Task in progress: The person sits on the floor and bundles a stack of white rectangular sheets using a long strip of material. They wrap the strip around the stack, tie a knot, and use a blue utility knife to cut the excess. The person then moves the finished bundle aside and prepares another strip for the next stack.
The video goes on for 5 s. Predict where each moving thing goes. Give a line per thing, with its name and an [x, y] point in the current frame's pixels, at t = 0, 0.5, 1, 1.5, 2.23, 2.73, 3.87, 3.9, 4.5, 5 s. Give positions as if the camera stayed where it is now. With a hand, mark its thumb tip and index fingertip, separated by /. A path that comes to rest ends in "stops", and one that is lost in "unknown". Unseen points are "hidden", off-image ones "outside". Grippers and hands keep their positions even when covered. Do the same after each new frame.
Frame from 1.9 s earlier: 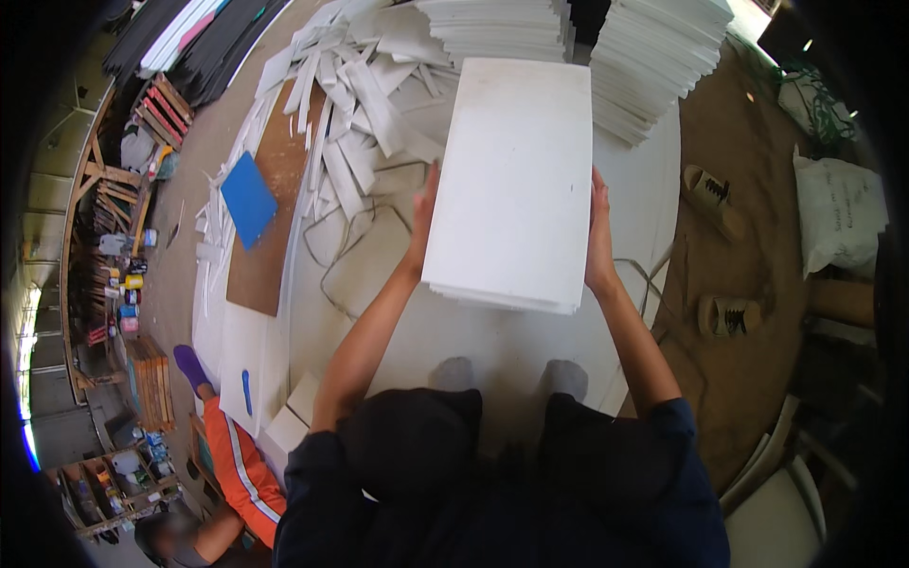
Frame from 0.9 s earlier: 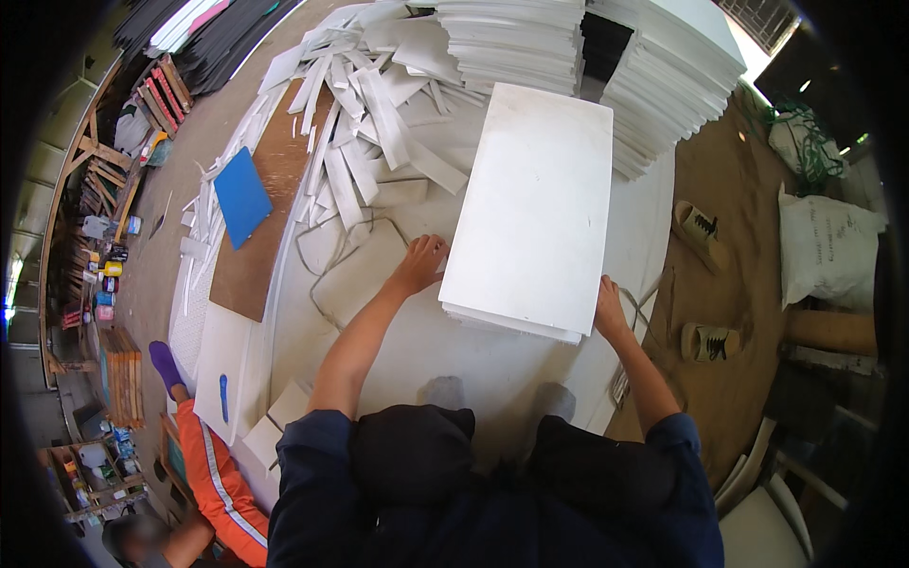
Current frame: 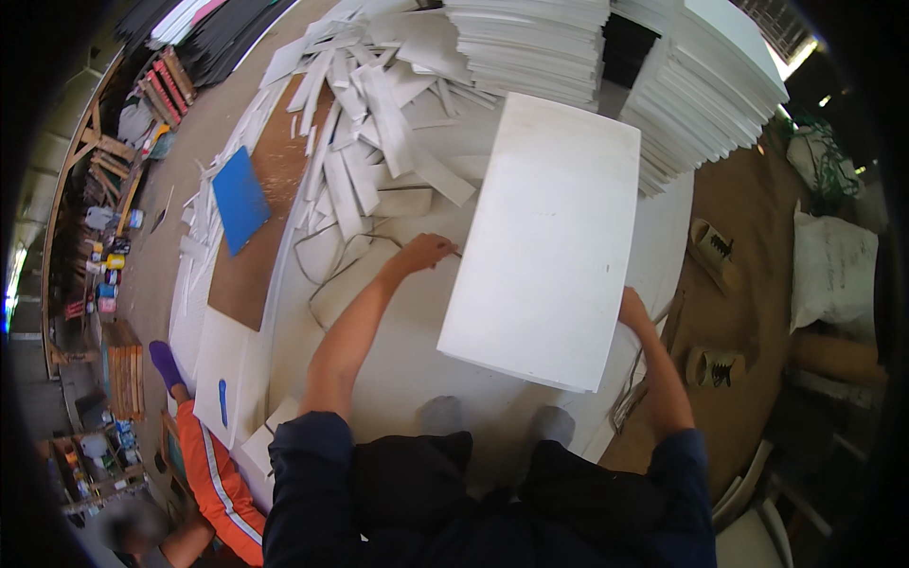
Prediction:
long grey tying strip: [457, 256] [657, 236] [575, 251] [568, 253] [561, 228] [549, 258] [556, 248] [566, 262] [557, 224] [542, 239]
left hand: [453, 245]/[447, 253] [449, 132]/[450, 158] [570, 176]/[572, 186] [557, 164]/[554, 185] [542, 144]/[541, 168] [520, 158]/[515, 182] [526, 150]/[521, 182] [524, 148]/[520, 181] [485, 316]/[470, 322] [475, 397]/[474, 404]
right hand: [598, 293]/[604, 295] [695, 198]/[661, 201] [576, 198]/[553, 163] [558, 190]/[565, 184] [598, 149]/[579, 167] [760, 110]/[728, 79] [626, 229]/[632, 196] [608, 230]/[612, 196] [583, 99]/[593, 107] [564, 101]/[578, 115]

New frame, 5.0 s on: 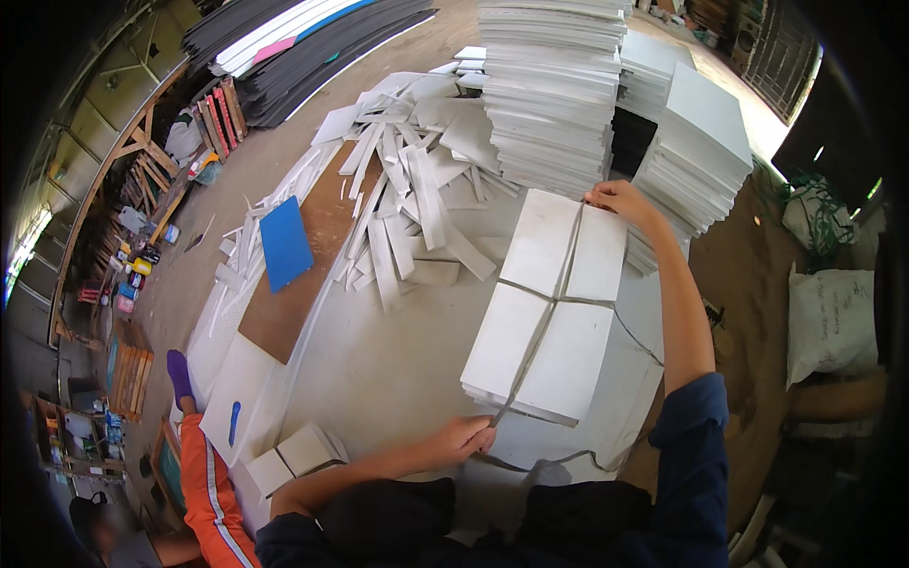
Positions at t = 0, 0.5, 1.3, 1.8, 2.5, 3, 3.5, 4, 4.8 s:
long grey tying strip: [554, 300] [546, 307] [554, 292] [547, 295] [548, 296] [530, 294] [545, 279] [561, 291] [549, 297]
left hand: [489, 432]/[487, 439] [451, 387]/[457, 390] [394, 265]/[376, 289] [404, 302]/[398, 314] [425, 319]/[432, 332] [428, 329]/[434, 324] [426, 321]/[430, 338] [376, 277]/[361, 303] [377, 308]/[367, 324]
right hand: [585, 196]/[596, 208] [632, 225]/[632, 239] [726, 270]/[714, 291] [693, 291]/[679, 305] [650, 320]/[637, 311] [657, 311]/[643, 321] [666, 308]/[646, 307] [718, 262]/[713, 289] [727, 305]/[724, 324]

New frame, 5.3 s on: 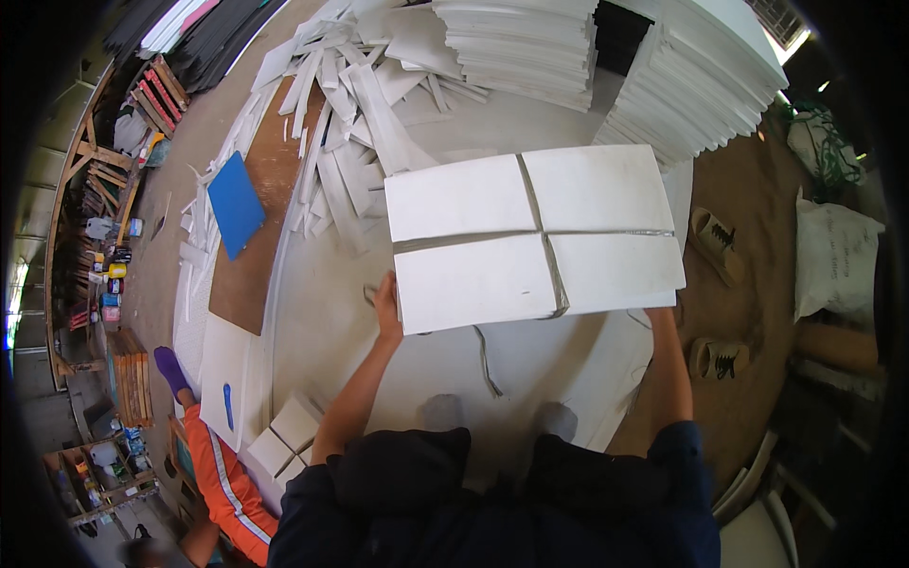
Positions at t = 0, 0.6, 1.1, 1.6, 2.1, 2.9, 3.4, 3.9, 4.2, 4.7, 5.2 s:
stack of white rectangular sheets: [534, 237] [532, 250] [530, 228] [514, 198] [517, 188] [513, 216] [523, 249] [551, 262] [545, 273] stops
long grey tying strip: [543, 233] [539, 247] [532, 190] [507, 203] [504, 192] [493, 205] [472, 245] [514, 252] [507, 279] [503, 236] [538, 271]
left hand: [400, 280]/[399, 282] [430, 301]/[423, 290] [433, 303]/[419, 290] [403, 248]/[414, 252] [405, 251]/[406, 264] [431, 295]/[422, 299] [402, 227]/[376, 254] [444, 211]/[426, 235] [516, 227]/[497, 245] [570, 280]/[551, 279] [573, 286]/[557, 284]
right hand: [637, 271]/[636, 259] [619, 287]/[612, 274] [617, 290]/[610, 283] [632, 252]/[624, 270] [611, 273]/[616, 272] [612, 298]/[616, 308] [667, 234]/[680, 265] [673, 244]/[678, 260] [633, 236]/[652, 250] [545, 269]/[591, 261] [546, 269]/[581, 271]

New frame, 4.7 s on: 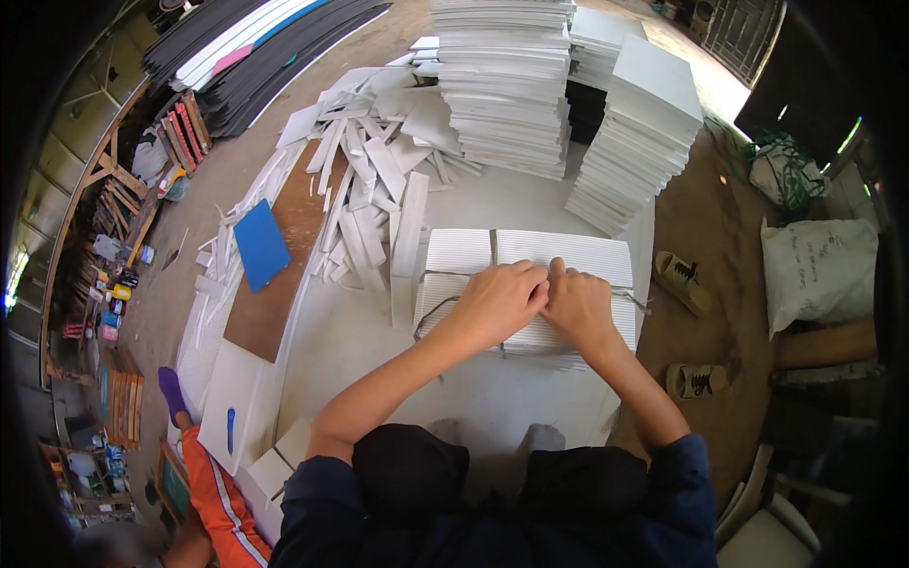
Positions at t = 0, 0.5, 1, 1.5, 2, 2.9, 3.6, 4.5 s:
long grey tying strip: [494, 263] [521, 288] [498, 283] [519, 290] [522, 281] [524, 280] [537, 276] [555, 251]
left hand: [543, 286]/[530, 289] [545, 291]/[534, 295] [497, 249]/[479, 249] [553, 251]/[541, 248] [506, 264]/[513, 255] [501, 330]/[513, 282] [497, 244]/[488, 271] [521, 216]/[501, 251]
right hand: [526, 289]/[560, 283] [526, 290]/[553, 291] [528, 288]/[540, 287] [527, 288]/[541, 286] [535, 281]/[540, 281] [542, 271]/[555, 290] [548, 256]/[564, 278] [588, 214]/[593, 245]

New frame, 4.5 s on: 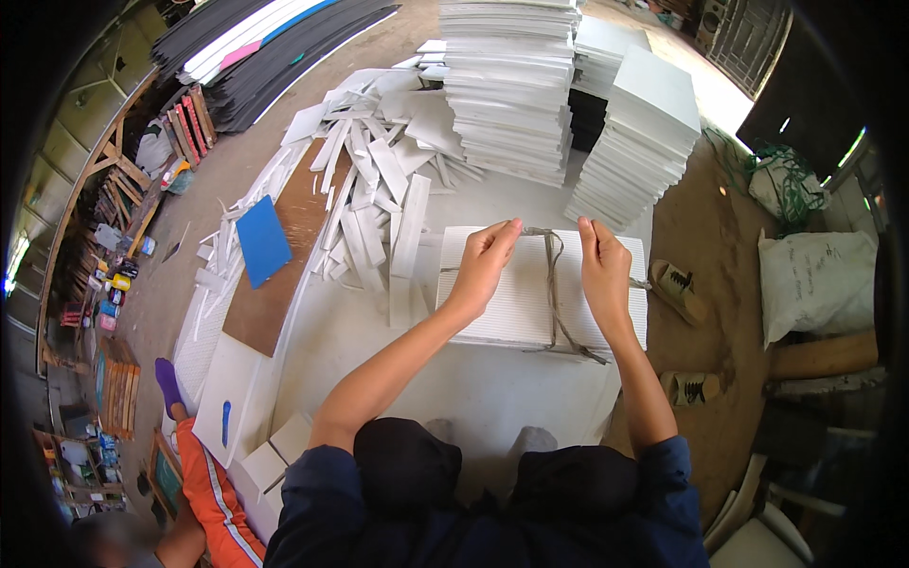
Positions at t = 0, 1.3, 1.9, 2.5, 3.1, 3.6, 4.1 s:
long grey tying strip: [551, 256] [561, 267] [570, 272] [564, 263] [571, 261] [575, 270] [560, 264]
left hand: [519, 221]/[499, 253] [548, 249]/[532, 251] [573, 268]/[561, 240] [568, 251]/[553, 233] [565, 263]/[557, 244] [580, 269]/[576, 261] [549, 233]/[548, 256]
right hand: [583, 220]/[588, 251] [572, 275]/[579, 275] [581, 268]/[580, 272] [578, 267]/[582, 270] [595, 263]/[599, 261] [604, 250]/[611, 250] [583, 265]/[586, 249]

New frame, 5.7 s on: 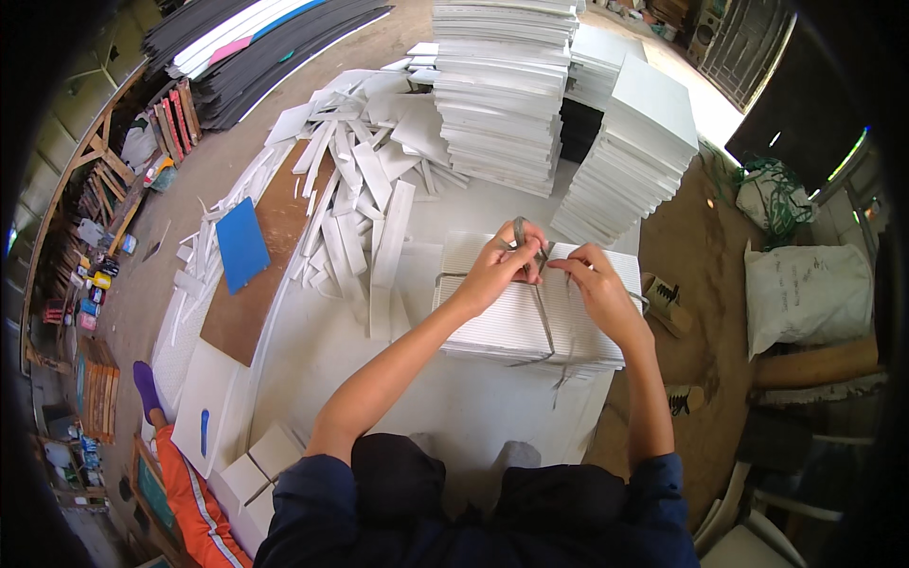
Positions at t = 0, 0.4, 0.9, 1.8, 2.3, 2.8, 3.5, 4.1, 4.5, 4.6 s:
long grey tying strip: [540, 277] [537, 278] [534, 276] [539, 276] [541, 270] [539, 279] [552, 276] [545, 271] [552, 265] [553, 262]
left hand: [528, 233]/[536, 249] [482, 218]/[500, 225] [478, 230]/[486, 230] [524, 244]/[525, 247] [471, 209]/[482, 234] [505, 191]/[519, 182] [568, 247]/[548, 245] [567, 223]/[559, 211] [569, 229]/[561, 227] [567, 234]/[558, 231]
right hand: [572, 274]/[560, 262] [555, 275]/[556, 269] [541, 274]/[536, 250] [554, 255]/[558, 223] [626, 210]/[615, 198] [600, 242]/[594, 234] [590, 235]/[572, 233] [578, 235]/[568, 212] [584, 233]/[596, 199] [603, 223]/[602, 201]

